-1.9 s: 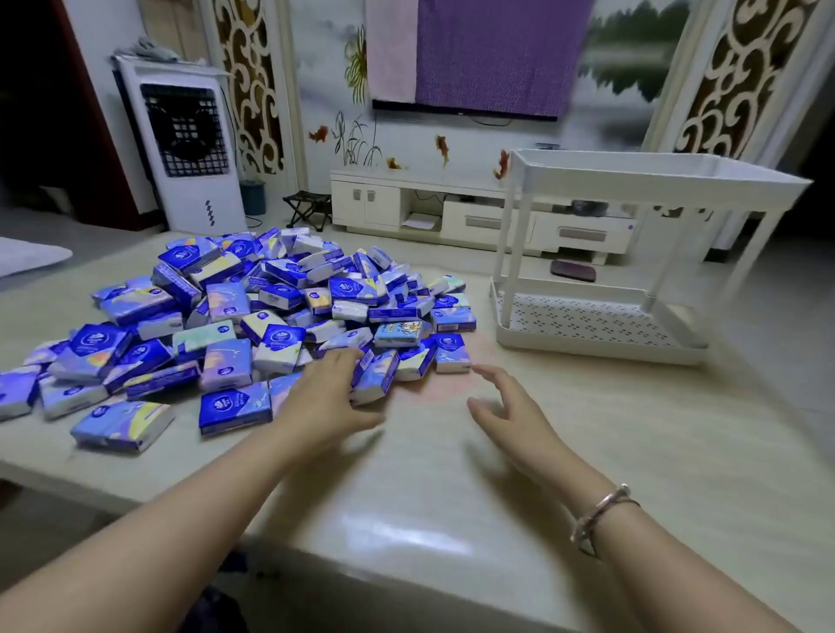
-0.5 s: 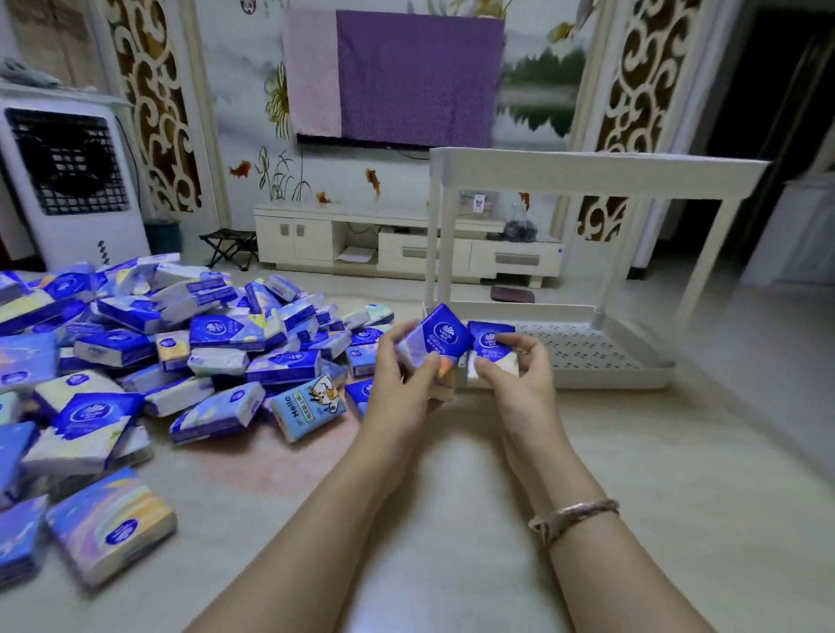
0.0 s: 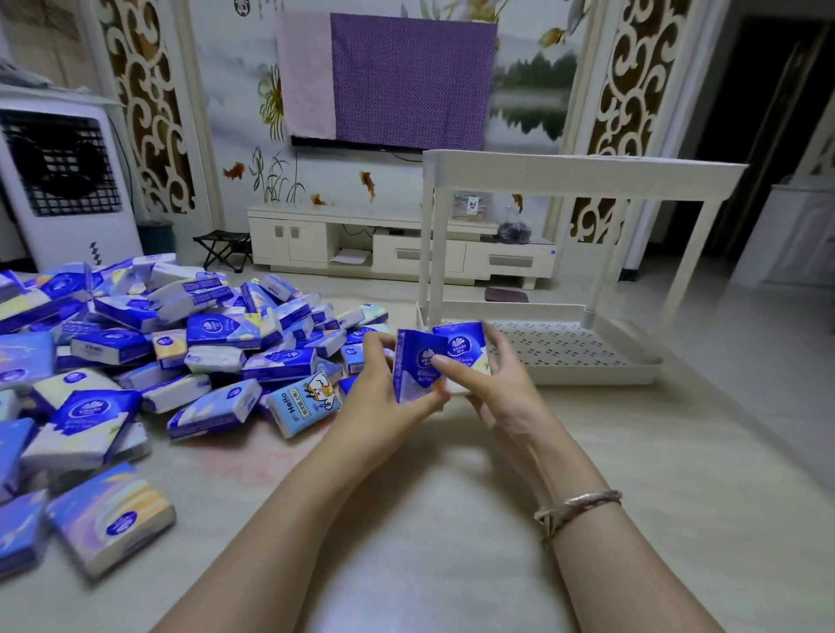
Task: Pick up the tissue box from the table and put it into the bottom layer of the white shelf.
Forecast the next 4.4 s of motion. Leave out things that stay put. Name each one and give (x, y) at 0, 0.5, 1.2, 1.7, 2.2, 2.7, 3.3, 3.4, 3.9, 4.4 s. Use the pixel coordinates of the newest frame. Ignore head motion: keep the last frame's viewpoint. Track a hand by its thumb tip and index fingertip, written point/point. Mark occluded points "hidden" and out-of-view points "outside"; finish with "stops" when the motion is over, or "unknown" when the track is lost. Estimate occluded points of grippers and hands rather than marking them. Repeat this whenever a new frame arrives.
white two-tier shelf: (564, 268) (564, 268) (564, 268) (564, 268) (563, 271) (625, 325) (608, 327) stops
blue and white tissue pack: (463, 347) (464, 346) (504, 351) (510, 346) (559, 342) (522, 363) (514, 355) (506, 364) (472, 344) (457, 339)
dark blue tissue pack: (419, 364) (424, 370) (472, 347) (466, 331) (511, 317) (470, 367) (451, 331) (456, 338) (443, 353) (446, 349)
pastel blue and yellow tissue pack: hidden hidden (442, 352) (465, 368) (498, 349) (481, 396) (463, 366) (468, 375) (469, 382) (468, 369)
left hand: (451, 386)/(412, 346) (460, 401)/(406, 327) (442, 339)/(433, 340) (459, 355)/(454, 336) (447, 318)/(451, 332) (428, 410)/(439, 429) (459, 365)/(447, 347) (461, 373)/(451, 351) (459, 379)/(435, 343) (454, 368)/(441, 346)
right hand: (425, 371)/(461, 326) (425, 376)/(449, 340) (477, 338)/(476, 342) (472, 349)/(483, 333) (518, 330)/(541, 327) (488, 365)/(515, 349) (513, 335)/(503, 341) (507, 354)/(504, 349) (484, 371)/(461, 351) (461, 385)/(467, 377)

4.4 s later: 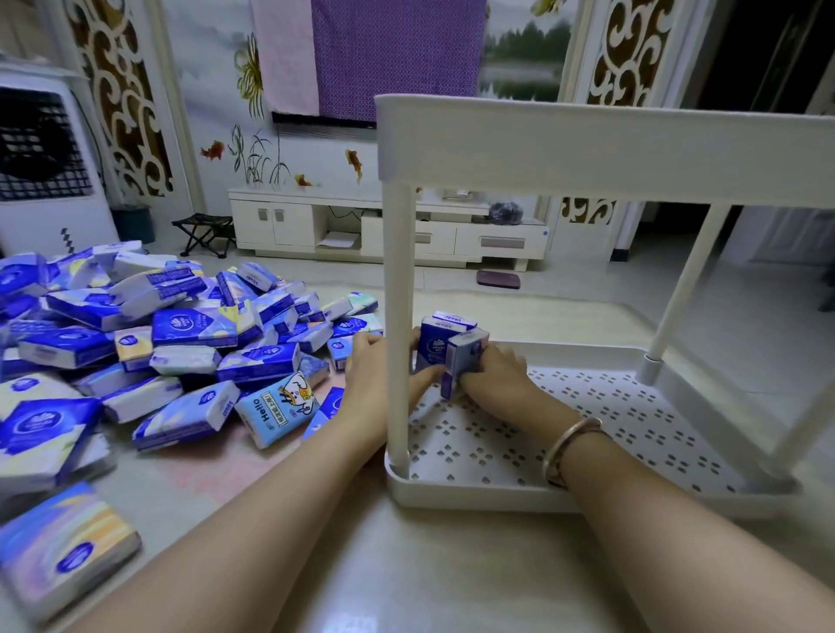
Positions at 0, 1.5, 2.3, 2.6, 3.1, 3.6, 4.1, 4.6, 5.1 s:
pastel blue and yellow tissue pack: (463, 362) (436, 413) stops
second bunch of blue tissue packs: hidden (306, 452) (301, 397) (203, 389) (118, 362) (116, 357) (235, 410) (527, 421) (509, 423)
light blue cartoon tissue pack: (278, 409) (278, 409) (273, 426) (308, 454) stops
left hand: (449, 363)/(435, 338) (216, 437)/(229, 389) (206, 418)/(188, 400) (201, 360)/(217, 387) (125, 329)/(140, 337) (148, 345)/(124, 293) (304, 440)/(211, 249) (337, 376)/(366, 366) (439, 438)/(451, 392)
right hand: (456, 379)/(462, 369) (304, 495)/(292, 498) (272, 403)/(317, 358) (192, 437)/(239, 377) (259, 397)/(262, 335) (217, 315)/(259, 371) (213, 375)/(265, 441) (513, 422)/(547, 365) (494, 441)/(501, 377)

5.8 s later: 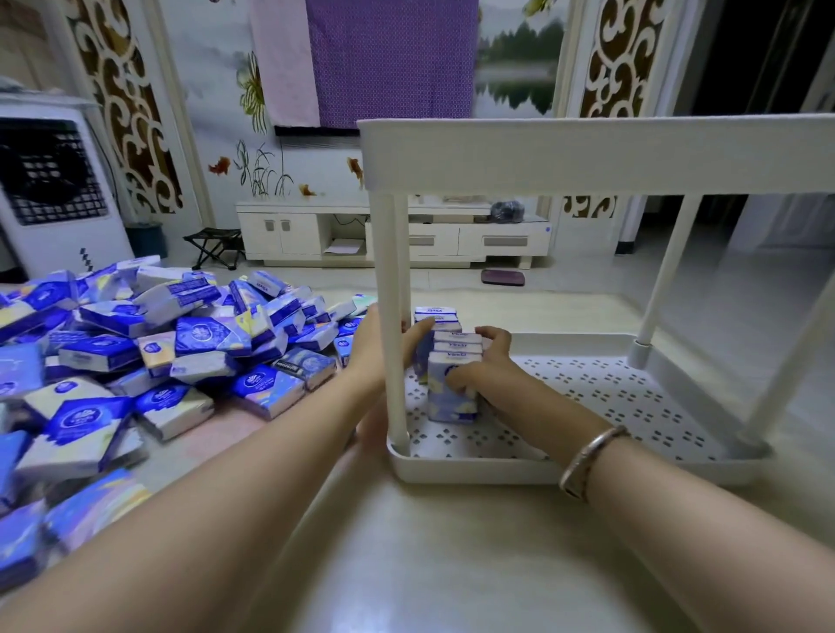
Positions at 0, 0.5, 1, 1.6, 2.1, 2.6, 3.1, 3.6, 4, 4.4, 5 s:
second bunch of blue tissue packs: (455, 380) (434, 379) (429, 365) stops
bunch of pastel and blue tissue packs: hidden hidden (127, 535) (126, 529) (122, 378) (137, 364) (130, 346) (172, 339) (284, 371) (426, 412) (453, 409)
left hand: (431, 317)/(418, 348) (403, 334)/(409, 359) (241, 376)/(271, 364) (91, 592)/(154, 467) (144, 405)/(132, 388) (139, 311)/(135, 325) (132, 305)/(129, 315) (164, 301)/(168, 302) (265, 367)/(264, 254) (426, 413)/(368, 291) (452, 449)/(442, 382)
right hand: (449, 383)/(472, 336) (433, 383)/(440, 352) (449, 387)/(423, 372) (252, 403)/(249, 378) (244, 408)/(249, 383) (164, 350)/(135, 352) (235, 374)/(242, 328) (230, 345)/(209, 328) (235, 395)/(321, 330) (409, 436)/(396, 386) (435, 433)/(456, 380)

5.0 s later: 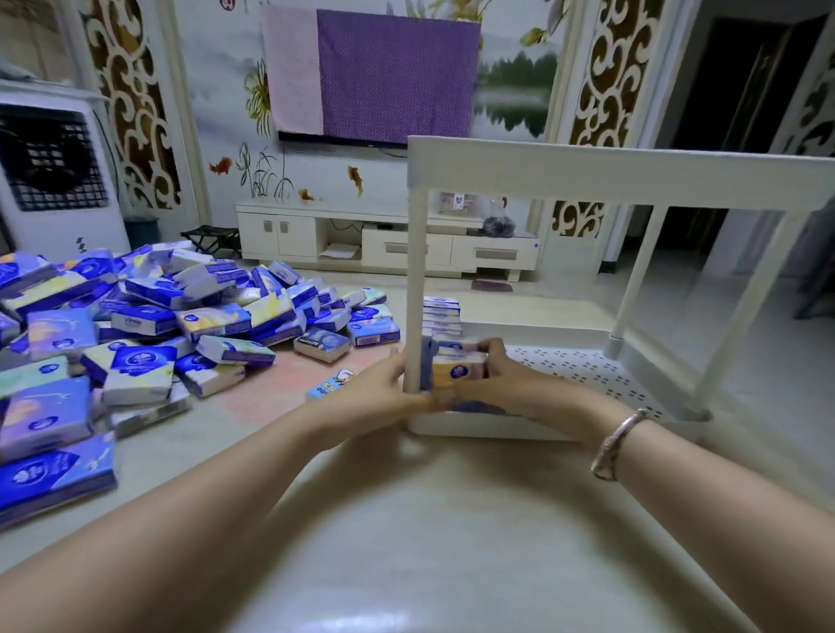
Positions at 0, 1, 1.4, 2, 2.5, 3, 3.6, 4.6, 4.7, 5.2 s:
bunch of blue and white tissue packs: hidden (125, 378) (138, 374) (153, 368) (146, 321) (120, 323) (170, 332) (455, 326) (491, 329) (508, 337)
left hand: (458, 403)/(448, 354) (350, 369)/(350, 314) (151, 373)/(169, 339) (189, 390)/(160, 342) (192, 328)/(161, 300) (141, 291)/(140, 302) (193, 310)/(167, 302) (423, 302)/(408, 273) (378, 292)/(392, 293) (389, 285)/(396, 307)
right hand: (442, 394)/(459, 355) (471, 334)/(476, 319) (264, 369)/(268, 351) (225, 352)/(229, 348) (230, 338)/(256, 323) (195, 355)/(178, 325) (234, 327)/(248, 320) (443, 347)/(459, 300) (477, 345)/(479, 299) (502, 345)/(504, 318)

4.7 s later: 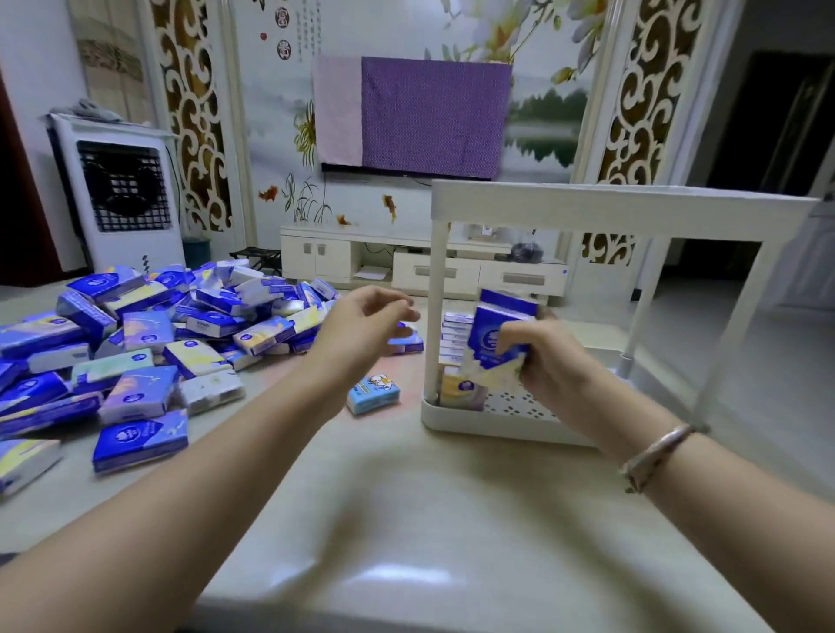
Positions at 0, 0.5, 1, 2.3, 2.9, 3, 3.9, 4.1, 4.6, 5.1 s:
bunch of blue and white tissue packs: (500, 337) (520, 349) (512, 347) (493, 332) stops
bunch of yellow and blue tissue packs: (196, 358) (196, 358) (196, 358) (196, 358) (212, 358) (216, 359) (228, 344) (224, 340) (255, 336) (386, 314)
left hand: (405, 301)/(416, 302) (415, 299)/(421, 320) (458, 305)/(456, 319) (254, 349)/(265, 338) (236, 357)/(192, 326) (236, 361)/(196, 339) (241, 323)/(237, 309) (234, 318)/(228, 299) (265, 316)/(259, 301) (363, 261)/(395, 258)
right hand: (486, 349)/(491, 312) (516, 357)/(519, 334) (502, 365)/(519, 348) (341, 343)/(327, 330) (274, 352)/(253, 325) (273, 349)/(256, 329) (275, 324)/(261, 324) (312, 342)/(298, 313) (282, 328)/(275, 324) (370, 335)/(385, 306)

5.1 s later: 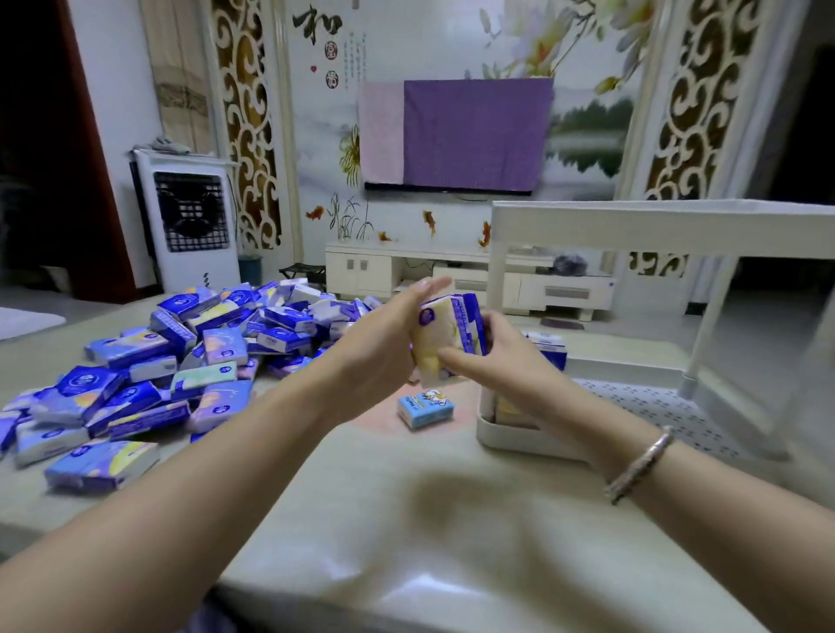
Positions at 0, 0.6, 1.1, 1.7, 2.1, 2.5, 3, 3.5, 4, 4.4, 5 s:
bunch of yellow and blue tissue packs: (450, 334) (573, 380) (552, 383) (551, 377) stops
bunch of purple and blue tissue packs: hidden (224, 404) (224, 404) (224, 404) (227, 403) (230, 402) (246, 367) (295, 350) (302, 347) (365, 332) (612, 365)
left hand: (431, 285)/(459, 281) (537, 413)/(527, 367) (523, 408)/(528, 385) (445, 385)/(433, 337) (294, 384)/(273, 368) (265, 401)/(241, 371) (272, 372)/(254, 348) (305, 328)/(297, 321) (308, 321)/(303, 322) (375, 312)/(376, 309) (513, 383)/(462, 320)
right hand: (437, 354)/(448, 326) (574, 389)/(568, 367) (544, 403)/(534, 395) (523, 361)/(502, 346) (355, 367)/(339, 351) (310, 369)/(300, 348) (304, 374)/(312, 355) (321, 342)/(298, 339) (361, 338)/(365, 337) (360, 352)/(370, 333) (602, 364)/(594, 339)

